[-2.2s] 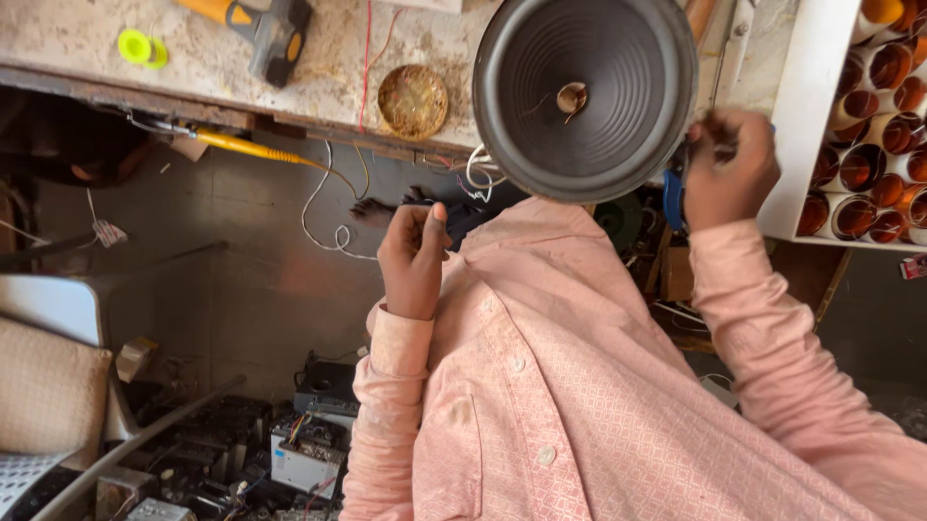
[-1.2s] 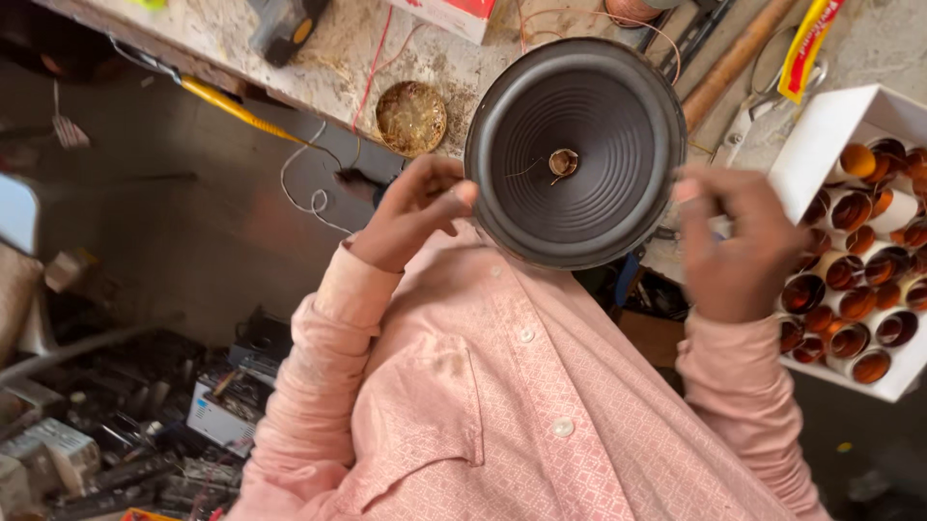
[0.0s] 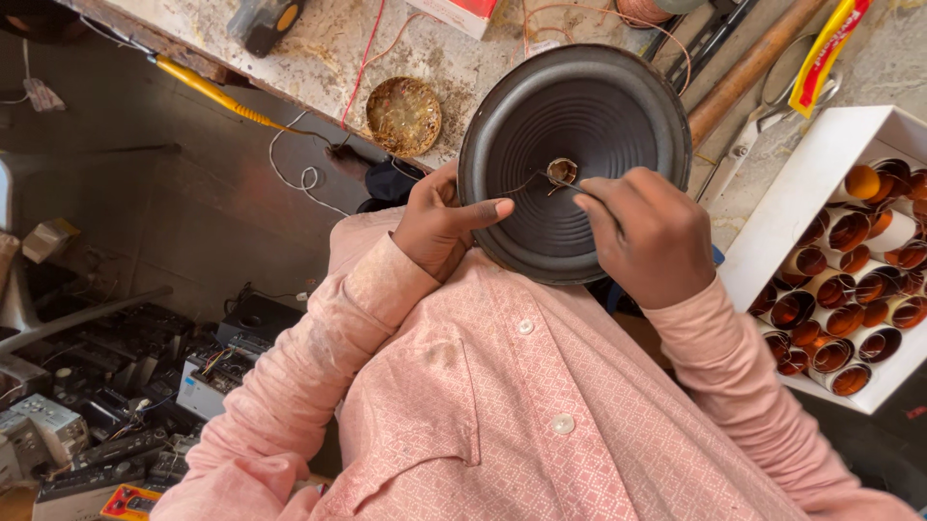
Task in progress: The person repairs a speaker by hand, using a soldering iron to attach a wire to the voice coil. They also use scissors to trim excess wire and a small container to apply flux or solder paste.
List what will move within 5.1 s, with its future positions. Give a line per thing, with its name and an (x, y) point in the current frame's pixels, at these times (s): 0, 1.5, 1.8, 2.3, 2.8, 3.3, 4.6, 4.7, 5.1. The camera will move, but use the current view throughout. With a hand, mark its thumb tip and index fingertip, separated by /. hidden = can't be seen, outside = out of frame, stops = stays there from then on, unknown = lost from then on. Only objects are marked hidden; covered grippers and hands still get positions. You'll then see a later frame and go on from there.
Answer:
thin metal pick tool: (571, 185) hidden hidden hidden (576, 174) (580, 173) (578, 175) (581, 173) (583, 169)
left hand: (505, 205)/(507, 161) (515, 203)/(527, 164) (512, 206)/(524, 165) (516, 197)/(529, 160) (517, 199)/(529, 151) stops
right hand: (584, 197)/(591, 186) (584, 187)/(583, 182) (557, 184)/(561, 177) (555, 191)/(554, 179) (549, 184)/(566, 172) (586, 175)/(612, 184) (590, 167)/(615, 176) (593, 165)/(617, 179) (598, 160)/(621, 174)

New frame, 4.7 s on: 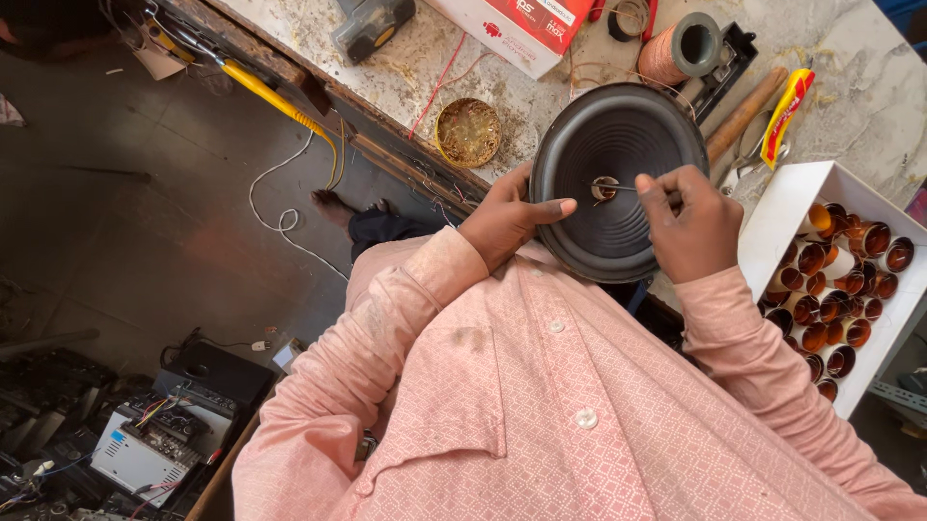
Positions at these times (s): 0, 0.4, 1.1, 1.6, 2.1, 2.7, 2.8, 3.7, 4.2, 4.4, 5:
thin metal pick tool: (623, 187) (623, 185) (633, 177) (619, 180) (636, 180) hidden hidden hidden (708, 208) stops
short copper lead wire: (465, 72) (465, 72) (465, 72) (465, 72) hidden hidden hidden hidden hidden hidden (610, 292)
left hand: (570, 203)/(574, 167) (571, 202)/(574, 167) (571, 203)/(576, 169) (572, 202)/(576, 167) (571, 201)/(579, 165) (547, 189)/(554, 169) (534, 177)/(543, 160) (445, 105)/(447, 91) (441, 66)/(439, 21) (437, 138)/(459, 115) (563, 293)/(557, 250)
right hand: (639, 176)/(654, 192) (641, 174)/(655, 190) (645, 150)/(658, 186) (631, 163)/(652, 200) (651, 187)/(661, 176) (755, 138)/(770, 143) (740, 148)/(756, 153) (683, 179)/(690, 181) (556, 299)/(560, 289) (551, 301)/(556, 283) (580, 292)/(575, 278)

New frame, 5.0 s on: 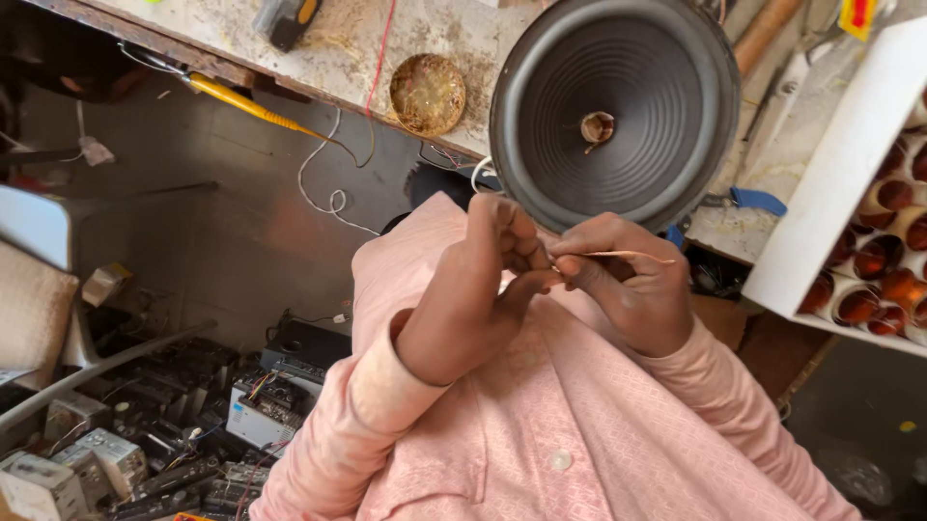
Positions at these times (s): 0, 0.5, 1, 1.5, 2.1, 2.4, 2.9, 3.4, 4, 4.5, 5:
short copper lead wire: (616, 255) (648, 213) (622, 142) (614, 141) (608, 133) (598, 134) (598, 128) stops
left hand: (543, 271)/(521, 227) (558, 226)/(554, 183) (498, 187)/(502, 164) (501, 189)/(506, 162) (493, 169)/(487, 150) (443, 150)/(433, 139) (419, 163)/(415, 158) (412, 162)/(410, 158) (426, 165)/(425, 158) (427, 159)/(428, 156) (414, 155)/(403, 153)
right hand: (565, 267)/(560, 250) (602, 203)/(606, 196) (608, 124)/(610, 116) (597, 128)/(598, 120) (597, 134)/(605, 119) (592, 136)/(596, 128) (600, 134)/(604, 116) (599, 131)/(602, 119) stops

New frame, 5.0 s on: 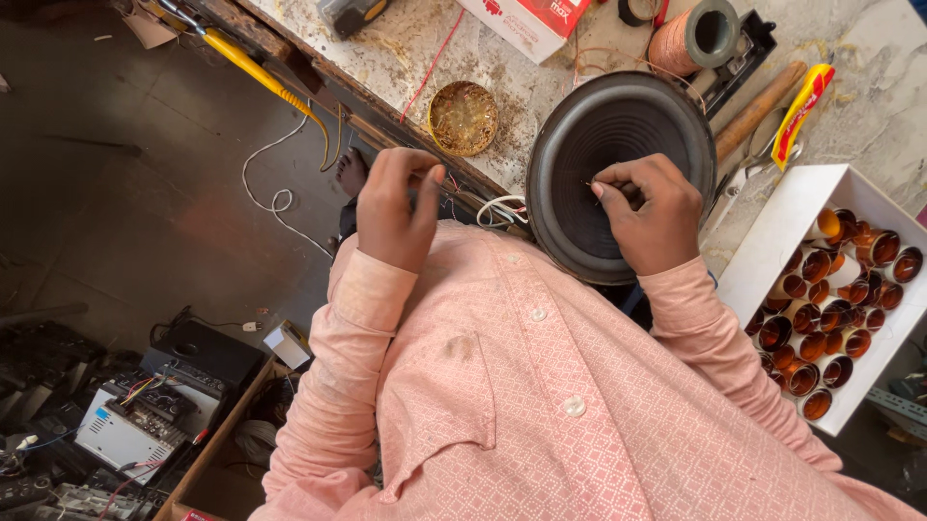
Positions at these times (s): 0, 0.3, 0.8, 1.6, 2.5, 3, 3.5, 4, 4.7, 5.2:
left hand: (442, 171)/(432, 166) (531, 179)/(513, 160) (577, 176)/(588, 156) (584, 171)/(579, 153) (587, 184)/(594, 170) (591, 180)/(601, 166) (574, 184)/(587, 180) (597, 159)/(602, 144) (585, 184)/(595, 172) (593, 162)/(597, 144)
right hand: (601, 185)/(605, 177) (605, 188)/(607, 177) (600, 186)/(606, 173) (604, 190)/(607, 173) (601, 181)/(607, 165) (618, 186)/(626, 165) (606, 183)/(604, 192) (595, 200)/(603, 189) (604, 195)/(615, 187) (613, 186)/(615, 173)

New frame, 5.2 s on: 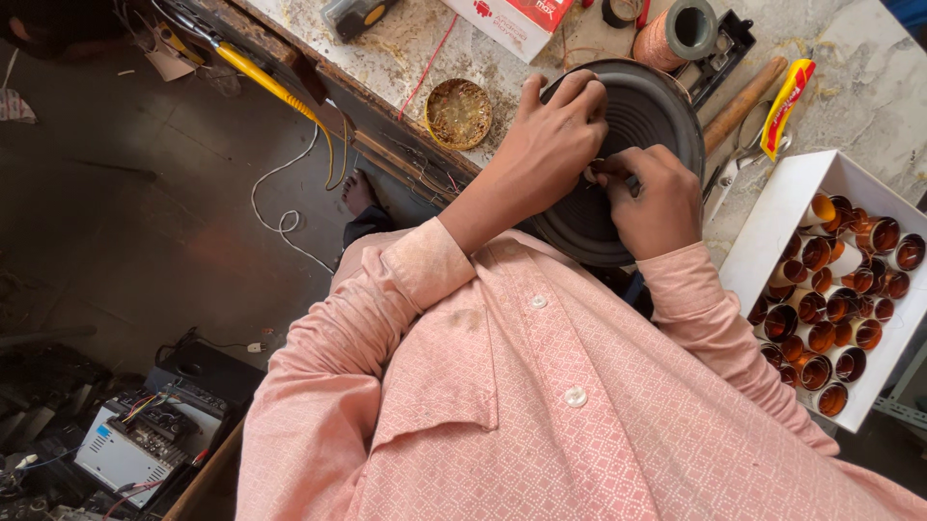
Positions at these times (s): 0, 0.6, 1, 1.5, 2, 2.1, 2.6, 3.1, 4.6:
left hand: (586, 153)/(588, 135) (582, 150)/(586, 131) (583, 154)/(588, 139) (589, 156)/(593, 138) (595, 164)/(599, 138) (591, 163)/(596, 142) (589, 165)/(590, 150) (597, 166)/(590, 138) (572, 172)/(598, 136)
right hand: (606, 176)/(607, 163) (611, 159)/(619, 157) (605, 145)/(613, 141) (597, 146)/(599, 142) (610, 169)/(605, 151) (612, 172)/(608, 154) (617, 166)/(604, 149) (619, 166)/(615, 152) (604, 171)/(608, 147)

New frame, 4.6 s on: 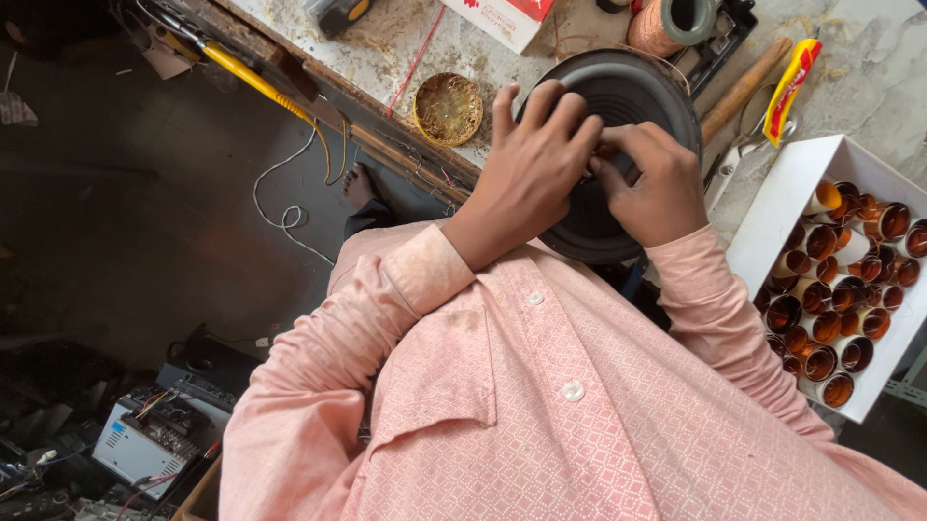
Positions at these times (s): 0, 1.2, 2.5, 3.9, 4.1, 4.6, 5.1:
left hand: (566, 165)/(590, 128) (567, 157)/(575, 136) (580, 165)/(573, 147) (583, 162)/(579, 144) (587, 158)/(580, 141) (581, 166)/(597, 134) (571, 162)/(591, 136)
right hand: (599, 163)/(602, 138) (595, 153)/(608, 142) (606, 162)/(611, 147) (611, 154)/(606, 139) (607, 154)/(612, 134) (599, 167)/(617, 143) (748, 101)/(756, 93)

